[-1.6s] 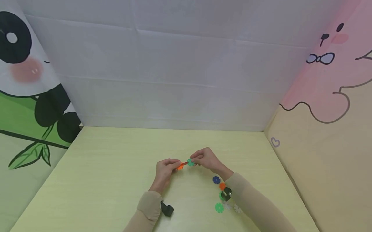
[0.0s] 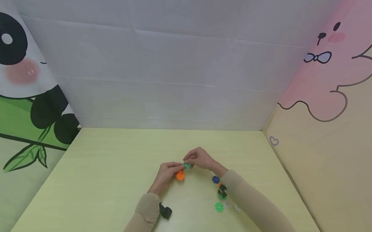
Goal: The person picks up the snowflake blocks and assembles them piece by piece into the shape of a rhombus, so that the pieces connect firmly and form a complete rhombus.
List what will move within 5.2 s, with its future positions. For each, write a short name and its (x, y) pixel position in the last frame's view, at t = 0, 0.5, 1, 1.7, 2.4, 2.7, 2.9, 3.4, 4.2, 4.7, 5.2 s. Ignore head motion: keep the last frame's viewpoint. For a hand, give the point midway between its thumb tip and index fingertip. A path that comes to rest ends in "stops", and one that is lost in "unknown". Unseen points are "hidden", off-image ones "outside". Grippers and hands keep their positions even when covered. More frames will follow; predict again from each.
blue snowflake block: (216, 179) (216, 179) (216, 179) (216, 179) (216, 179) (215, 179) (215, 178) (213, 177) (203, 167) (193, 163) (190, 163)
right hand: (179, 161) (178, 161) (181, 161) (186, 161) (207, 175) (208, 176) (208, 176) (207, 178) (199, 165) (189, 162) (186, 162)

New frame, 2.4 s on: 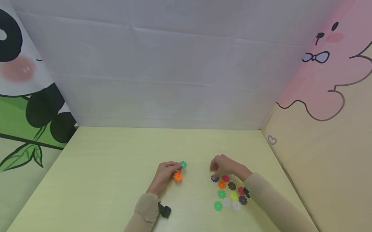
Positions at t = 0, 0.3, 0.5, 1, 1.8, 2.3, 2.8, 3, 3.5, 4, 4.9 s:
blue snowflake block: (214, 179) (214, 178) (214, 177) (212, 176) (202, 166) (192, 162) (189, 162) stops
right hand: (206, 175) (207, 175) (207, 175) (206, 177) (198, 164) (188, 161) (185, 161) stops

